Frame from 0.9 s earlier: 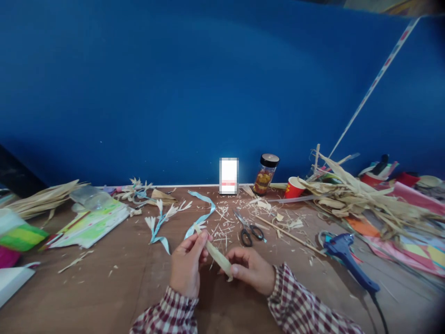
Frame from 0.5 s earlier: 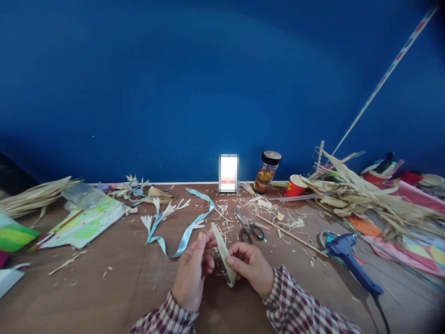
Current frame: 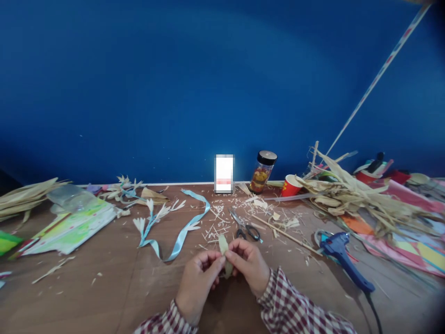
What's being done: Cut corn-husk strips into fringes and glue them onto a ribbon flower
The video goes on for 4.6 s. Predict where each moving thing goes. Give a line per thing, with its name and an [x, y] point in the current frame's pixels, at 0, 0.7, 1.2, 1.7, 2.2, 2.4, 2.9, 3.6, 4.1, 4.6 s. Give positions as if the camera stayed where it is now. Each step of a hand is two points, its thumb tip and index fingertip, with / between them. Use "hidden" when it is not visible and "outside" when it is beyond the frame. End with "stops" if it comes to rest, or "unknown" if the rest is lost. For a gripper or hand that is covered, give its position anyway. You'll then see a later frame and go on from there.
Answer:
pale corn-husk strip: [225, 255] [224, 256] [224, 256] [223, 258] [224, 257] [224, 256] [224, 256] [224, 257] [220, 260] [204, 249]
left hand: [223, 256]/[223, 260] [221, 255]/[221, 259] [223, 256]/[222, 258] [223, 256]/[223, 259] [225, 257]/[226, 259] [225, 258]/[226, 260] [223, 258]/[225, 261] [224, 259]/[225, 259] [216, 252]/[216, 255] [208, 247]/[207, 249]
right hand: [226, 252]/[227, 254] [227, 250]/[228, 253] [226, 253]/[228, 256] [224, 256]/[227, 259] [224, 256]/[228, 261] [224, 256]/[229, 261] [224, 256]/[228, 261] [225, 256]/[228, 261] [231, 258]/[229, 259] [334, 183]/[337, 186]

